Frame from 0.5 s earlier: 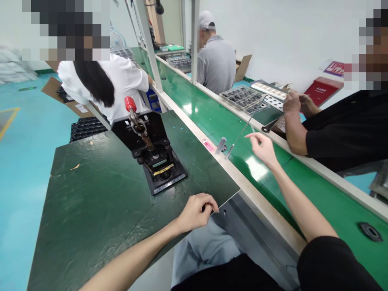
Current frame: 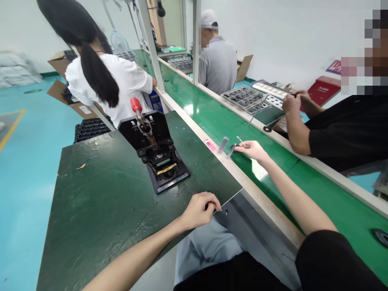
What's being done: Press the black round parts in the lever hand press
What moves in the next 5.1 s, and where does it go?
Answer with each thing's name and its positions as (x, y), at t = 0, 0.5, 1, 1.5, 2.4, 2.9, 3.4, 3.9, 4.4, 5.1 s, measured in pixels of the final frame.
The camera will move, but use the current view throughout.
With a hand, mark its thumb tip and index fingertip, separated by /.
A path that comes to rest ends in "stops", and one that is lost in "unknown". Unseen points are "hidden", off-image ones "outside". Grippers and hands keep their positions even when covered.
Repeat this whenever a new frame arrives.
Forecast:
black round plastic part: (236, 147) (217, 195) (192, 201) (193, 201) (192, 201) (191, 202) (191, 202) (191, 202) (189, 202) (192, 201)
thin metal rod: (242, 143) (226, 188) (214, 163) (188, 157) (184, 159) (208, 160) (205, 178) (203, 180) (207, 185) (214, 192)
left hand: (210, 205)/(220, 213) (218, 195)/(218, 189) (192, 199)/(192, 192) (199, 205)/(197, 193) (197, 215)/(194, 191) (199, 214)/(192, 189) (199, 213)/(192, 190) stops
right hand: (231, 148)/(239, 151) (217, 198)/(223, 202) (211, 166)/(203, 165) (179, 160)/(178, 164) (172, 168)/(174, 172) (190, 170)/(191, 172) (193, 190)/(194, 193) (194, 192)/(195, 196) (191, 196)/(192, 202) (209, 181)/(200, 177)

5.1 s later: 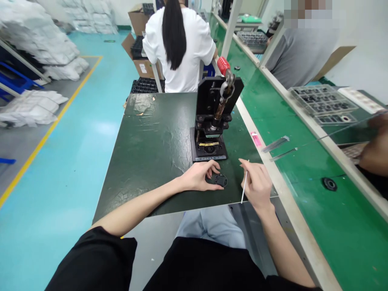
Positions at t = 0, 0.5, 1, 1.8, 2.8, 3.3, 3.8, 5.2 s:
black round plastic part: (218, 179) (214, 183) (213, 182) (216, 179) (216, 180) (207, 148) stops
thin metal rod: (245, 181) (234, 172) (249, 180) (238, 171) (270, 168) (261, 166) stops
left hand: (223, 191)/(218, 171) (230, 185)/(230, 188) (227, 188)/(227, 183) (222, 191)/(222, 170) (222, 189)/(219, 174) (210, 153)/(207, 142) (207, 152)/(203, 141) (211, 152)/(205, 141)
right hand: (244, 169)/(237, 161) (242, 169)/(236, 154) (244, 180)/(239, 183) (234, 174)/(231, 177) (258, 166)/(254, 168) (251, 165)/(247, 169) stops

